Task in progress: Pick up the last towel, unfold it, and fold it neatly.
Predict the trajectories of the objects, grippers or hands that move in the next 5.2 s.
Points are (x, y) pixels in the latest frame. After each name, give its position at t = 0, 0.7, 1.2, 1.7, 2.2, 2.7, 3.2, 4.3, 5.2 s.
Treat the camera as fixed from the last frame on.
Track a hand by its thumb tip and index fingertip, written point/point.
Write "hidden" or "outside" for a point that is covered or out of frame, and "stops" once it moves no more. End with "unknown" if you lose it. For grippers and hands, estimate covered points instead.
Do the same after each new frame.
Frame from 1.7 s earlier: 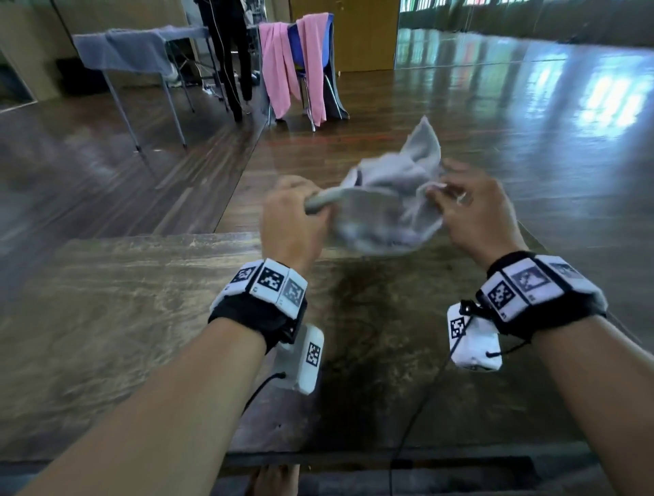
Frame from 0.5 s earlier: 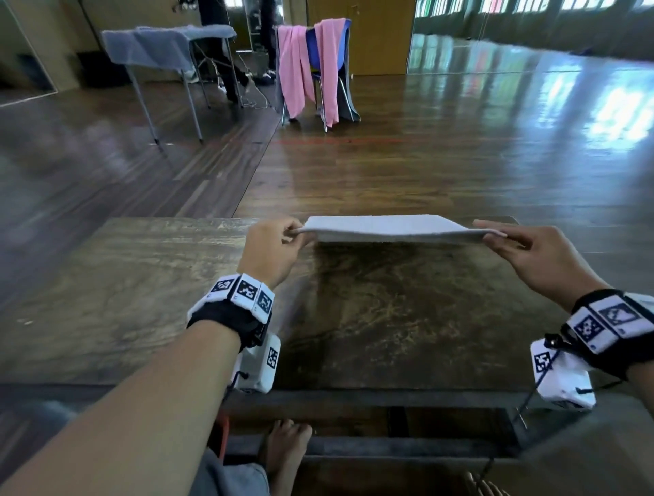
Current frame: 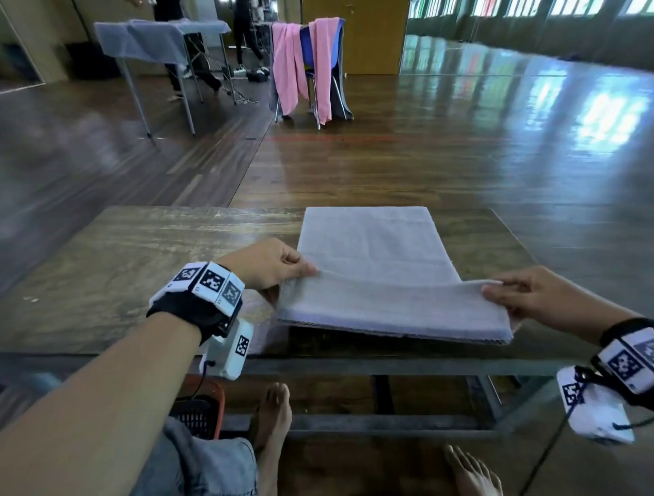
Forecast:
light grey towel with checkered stripe: (378, 274) (381, 290) (374, 282) (376, 296) (379, 301) (375, 307) (366, 303) (388, 298) (394, 299)
left hand: (319, 268)/(294, 283) (313, 282)/(289, 293) (299, 282)/(297, 287) (303, 261)/(299, 267) (299, 244)/(289, 257) (300, 257)/(296, 265) (298, 259)/(301, 256) (394, 237)/(391, 240) (400, 240)/(408, 241)
right hand: (484, 289)/(478, 302) (454, 297)/(459, 313) (444, 294)/(452, 304) (447, 255)/(445, 258) (451, 249)/(453, 255) (440, 260)/(444, 265) (418, 259)/(422, 259) (401, 243)/(412, 236) (406, 245)/(412, 240)

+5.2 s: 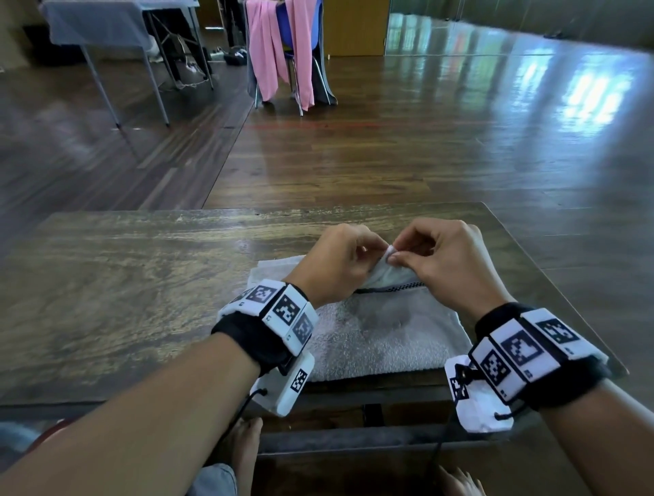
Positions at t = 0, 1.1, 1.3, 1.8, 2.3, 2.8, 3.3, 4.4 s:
light grey towel with checkered stripe: (374, 323) (375, 311) (375, 309) (369, 318) (362, 310) (361, 170) (365, 322) (370, 203)
left hand: (380, 252)/(390, 252) (345, 259)/(342, 254) (321, 261)/(317, 260) (286, 275)/(292, 288) (272, 247)/(281, 240) (246, 152)/(240, 139) (264, 329)/(260, 321) (267, 203)/(266, 189)
right hand: (388, 259)/(393, 254) (410, 225)/(415, 223) (437, 217)/(441, 214) (445, 244)/(450, 246) (449, 240)/(453, 241) (501, 153)/(514, 150) (472, 318)/(475, 317) (473, 204)/(481, 193)

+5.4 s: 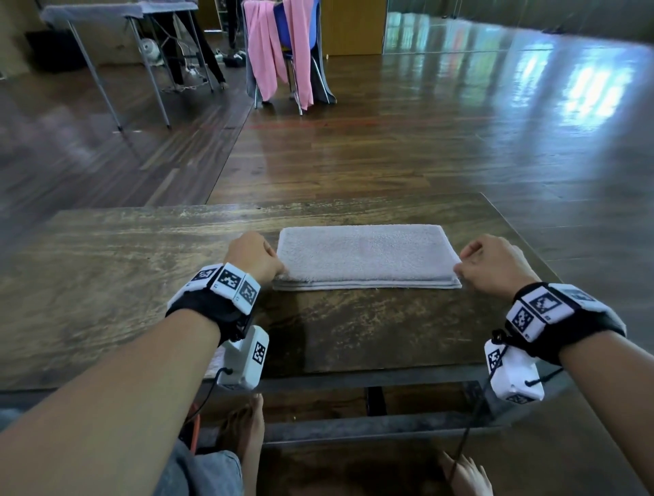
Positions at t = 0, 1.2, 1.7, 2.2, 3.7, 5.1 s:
light grey towel with checkered stripe: (366, 257) (368, 294) (365, 292) (365, 292) (358, 260) (348, 288)
left hand: (286, 270)/(278, 274) (366, 314)/(360, 270) (348, 324)/(343, 265) (346, 317)/(328, 259) (324, 243)/(316, 254) (327, 256)/(317, 242)
right hand: (456, 267)/(462, 262) (360, 307)/(355, 273) (389, 324)/(399, 267) (364, 305)/(367, 273) (361, 340)/(366, 295) (375, 257)/(388, 264)

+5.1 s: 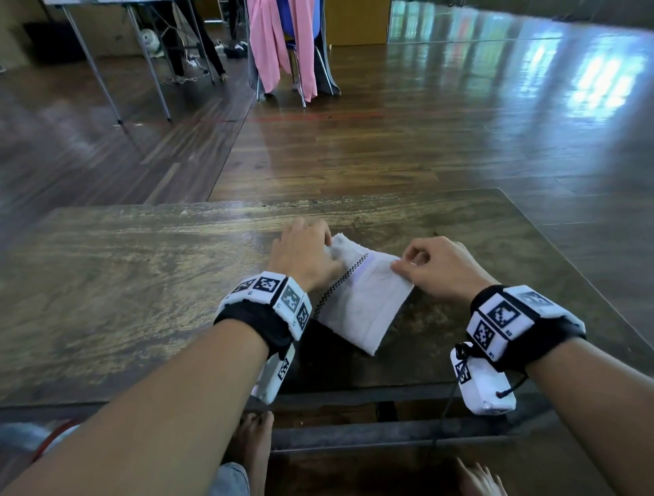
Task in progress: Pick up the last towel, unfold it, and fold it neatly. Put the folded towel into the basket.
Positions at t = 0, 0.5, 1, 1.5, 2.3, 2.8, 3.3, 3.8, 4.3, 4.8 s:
light grey towel with checkered stripe: (362, 294) (351, 284) (370, 282) (365, 278) (371, 282) (367, 286) (364, 287) (266, 201) outside outside
left hand: (340, 259)/(328, 244) (399, 301)/(366, 284) (387, 294)/(367, 293) (420, 308)/(404, 306) (392, 302)/(386, 263) (395, 310)/(369, 257) (359, 280)/(308, 259) (246, 181)/(247, 177) outside outside
right hand: (392, 260)/(406, 268) (400, 301)/(399, 291) (404, 315)/(389, 303) (413, 276)/(408, 295) (408, 277)/(400, 259) (374, 282)/(379, 257) (374, 288)/(388, 257) (291, 177)/(332, 198) outside outside

